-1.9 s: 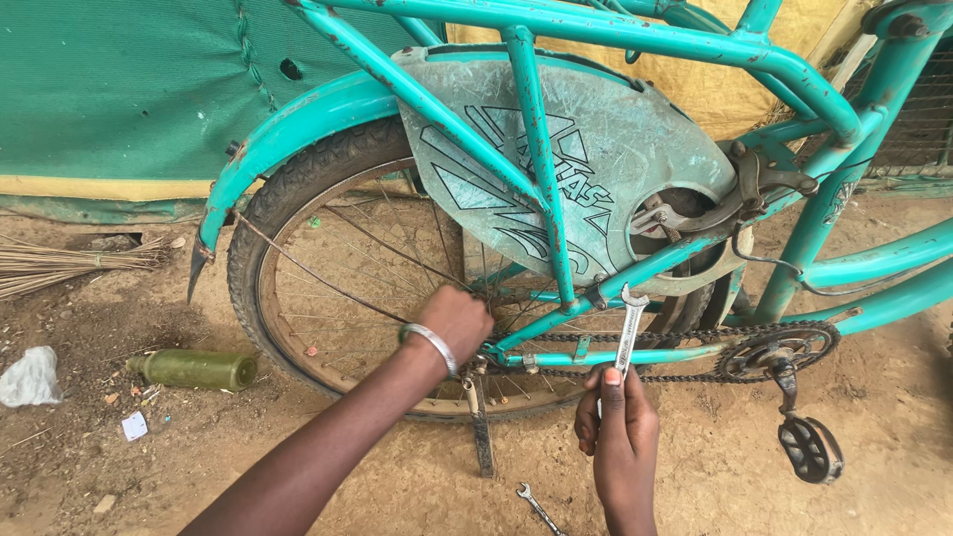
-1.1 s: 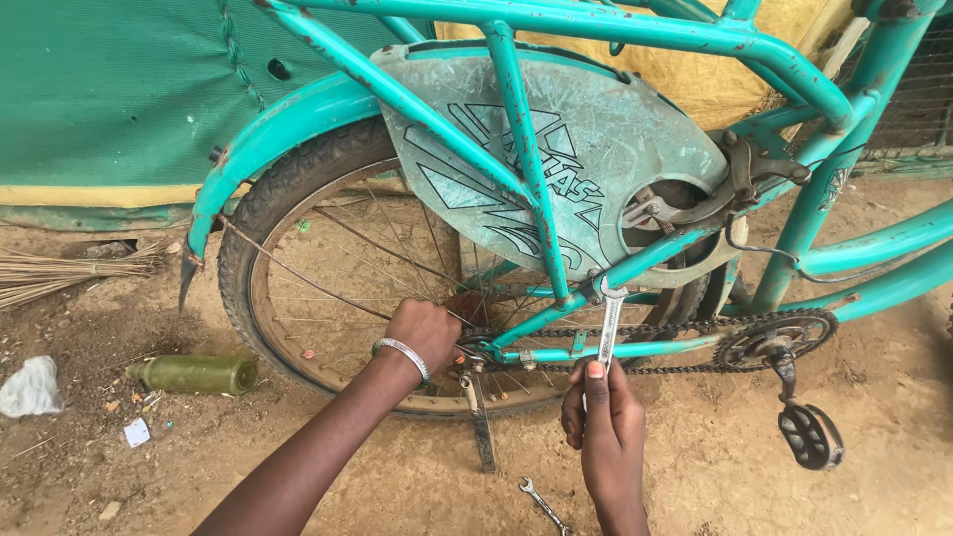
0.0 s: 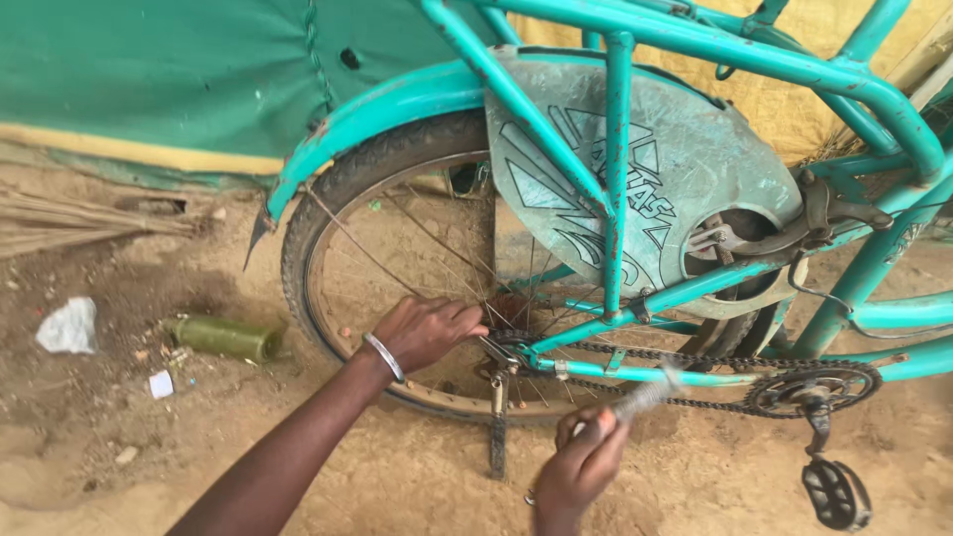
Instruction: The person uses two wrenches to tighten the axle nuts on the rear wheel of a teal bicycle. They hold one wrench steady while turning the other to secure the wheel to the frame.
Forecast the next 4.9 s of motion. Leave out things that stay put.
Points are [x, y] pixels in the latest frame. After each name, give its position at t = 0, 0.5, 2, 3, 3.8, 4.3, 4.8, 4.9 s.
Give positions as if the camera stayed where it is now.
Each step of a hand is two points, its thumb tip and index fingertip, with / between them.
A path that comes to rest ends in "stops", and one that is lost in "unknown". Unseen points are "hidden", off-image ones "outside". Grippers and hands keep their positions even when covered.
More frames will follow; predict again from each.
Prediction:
large silver open-end wrench: [628, 406] [558, 384] [501, 378] [497, 385] [517, 355] [589, 382] [570, 370] [609, 373]
left hand: [482, 334]/[462, 320] [481, 336]/[465, 323] [478, 327]/[460, 316] [475, 333]/[452, 323] [477, 335]/[455, 325] [478, 341]/[457, 329] [459, 340]/[449, 316] [457, 343]/[446, 313]
right hand: [575, 418]/[560, 416] [541, 406]/[522, 421] [508, 405]/[498, 408] [482, 411]/[472, 422] [537, 389]/[510, 399] [564, 407]/[537, 410] [565, 401]/[542, 414] [586, 401]/[560, 410]

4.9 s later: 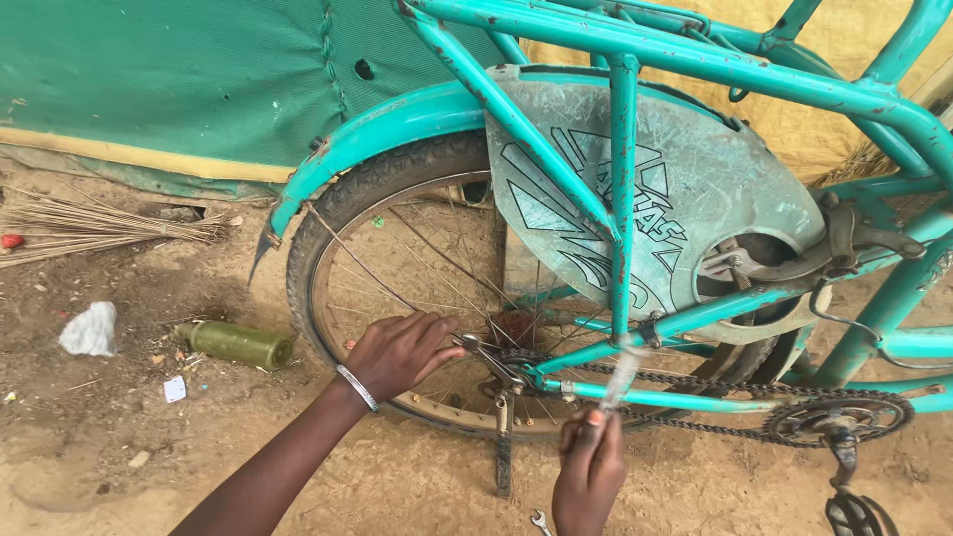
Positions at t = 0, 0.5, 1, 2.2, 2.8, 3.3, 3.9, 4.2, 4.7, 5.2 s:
large silver open-end wrench: [614, 392] [567, 391] [525, 390] [711, 455] [716, 454] [741, 470] [713, 468] [606, 459] [573, 441] [572, 432]
small silver open-end wrench: [485, 357] [486, 370] [486, 370] [489, 390] [467, 377] [456, 387] [427, 455] [450, 495] outside outside
left hand: [458, 357]/[448, 325] [405, 322]/[392, 298] [355, 303]/[336, 288] [496, 386]/[486, 342] [452, 395]/[445, 364] [421, 385]/[431, 375] [405, 459]/[396, 439] [433, 496]/[419, 473] outside/[414, 516] outside/[411, 514]
right hand: [589, 421]/[563, 429] [546, 420]/[524, 426] [522, 422]/[500, 437] [683, 464]/[654, 467] [689, 461]/[659, 466] [713, 476]/[680, 478] [682, 479]/[651, 479] [594, 476]/[578, 474] [580, 460]/[562, 463] [581, 452]/[560, 460]

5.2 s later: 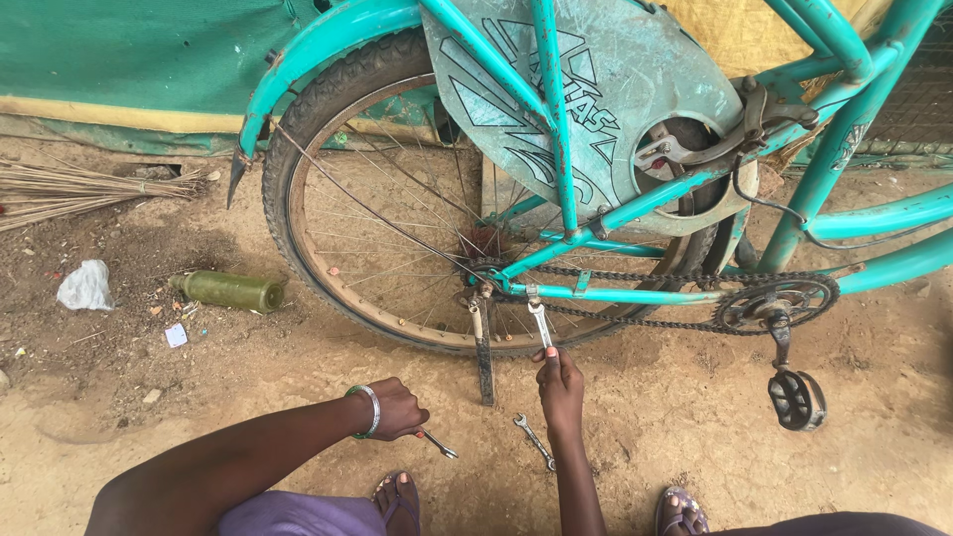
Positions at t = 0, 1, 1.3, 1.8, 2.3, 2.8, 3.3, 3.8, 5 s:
large silver open-end wrench: [543, 335] [568, 344] [561, 338] [543, 336] [529, 319] [556, 345] [620, 314] [619, 270] [604, 246]
left hand: [421, 436]/[404, 420] [413, 436]/[398, 421] [410, 440]/[394, 424] [420, 437]/[405, 419] [429, 431]/[413, 414] [436, 432]/[422, 415] [440, 442]/[424, 424] [431, 439]/[415, 422] [431, 437]/[415, 424]
right hand: [552, 351]/[534, 360] [581, 344]/[566, 330] [559, 332]/[558, 315] [563, 341]/[544, 314] [519, 340]/[531, 306] [547, 339]/[552, 315] [609, 294]/[602, 294] [600, 262]/[596, 269] [629, 243]/[603, 246]

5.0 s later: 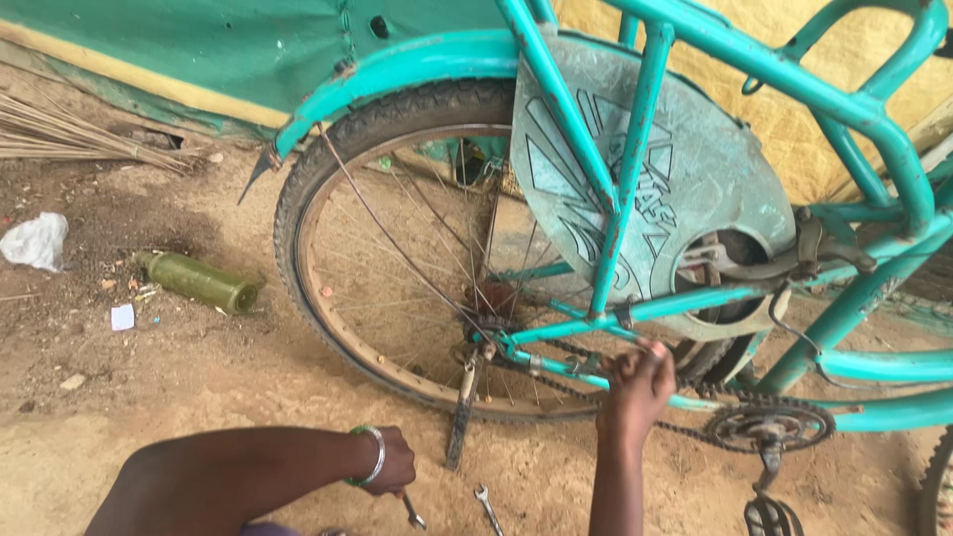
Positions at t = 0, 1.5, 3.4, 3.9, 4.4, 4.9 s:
small silver open-end wrench: [410, 506] hidden hidden hidden hidden [431, 326]
left hand: [397, 499]/[381, 479] [424, 475]/[415, 459] unknown
right hand: [657, 344]/[631, 342] [710, 352]/[671, 355] [624, 367]/[594, 393] unknown

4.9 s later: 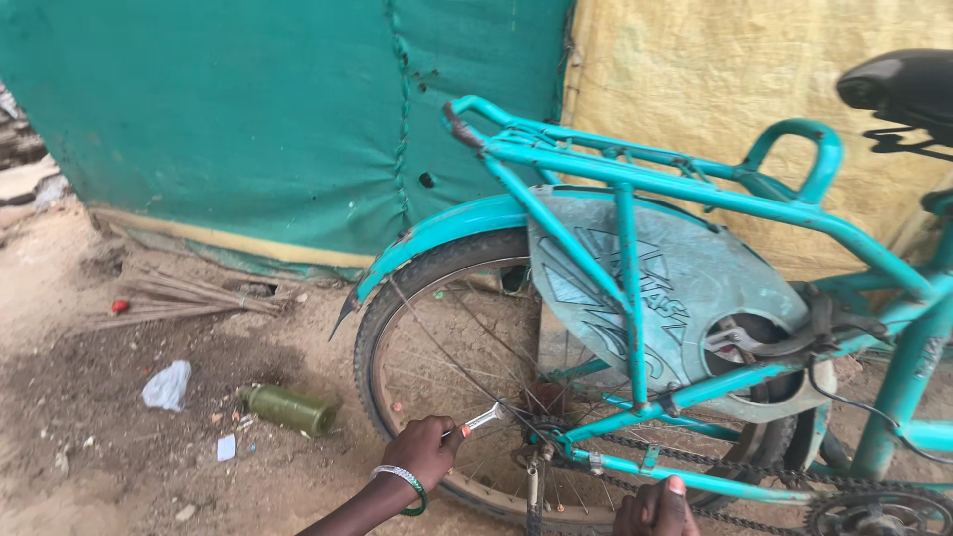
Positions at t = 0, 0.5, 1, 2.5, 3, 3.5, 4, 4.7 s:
small silver open-end wrench: [478, 421] [485, 378] [522, 336] [511, 344] [494, 368] [493, 355] [540, 363] [533, 399]
left hand: [464, 430]/[450, 446] [463, 396]/[451, 406] [503, 350]/[494, 359] [490, 375]/[471, 387] [477, 396]/[477, 399] [472, 386]/[461, 398] [503, 390]/[483, 398] [504, 419]/[493, 424]
right hand: [677, 484]/[650, 512] [735, 495]/[706, 522] [822, 516]/outside [717, 492]/[682, 527] [721, 499]/[687, 535] [721, 502]/outside [721, 498]/[687, 535] [715, 494]/[681, 532]

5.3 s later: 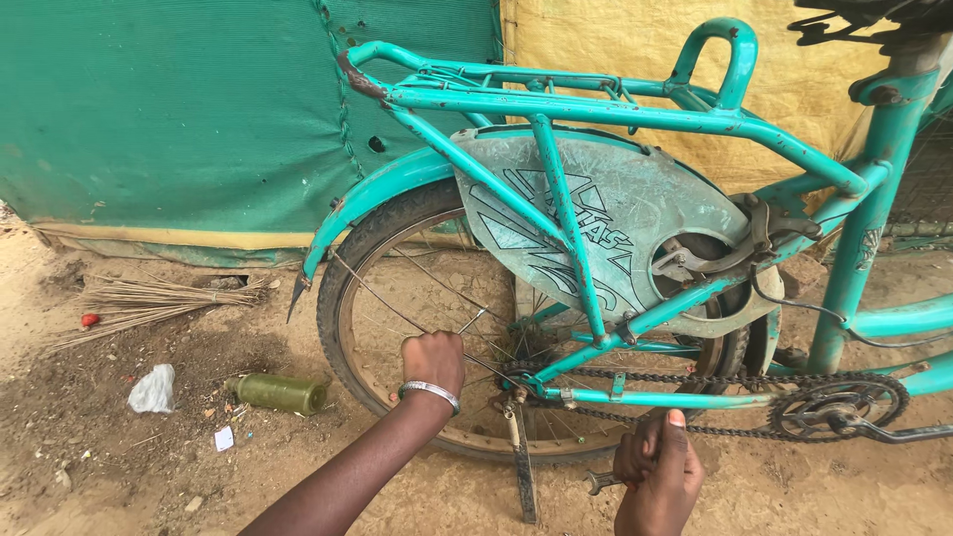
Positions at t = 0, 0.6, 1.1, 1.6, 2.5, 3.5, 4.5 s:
small silver open-end wrench: [468, 323] [462, 334] [475, 346] [490, 349] [506, 350] stops
left hand: [448, 357]/[442, 368] [443, 366]/[443, 377] [449, 373]/[445, 379] [468, 379]/[467, 384] [509, 365]/[509, 394] [516, 376]/[505, 395] [510, 364]/[517, 385]
right hand: [679, 414]/[649, 450] [679, 417]/[651, 455] [680, 421]/[651, 459] [675, 423]/[646, 460] [668, 417]/[642, 451] [658, 420]/[632, 456] [667, 419]/[642, 455]

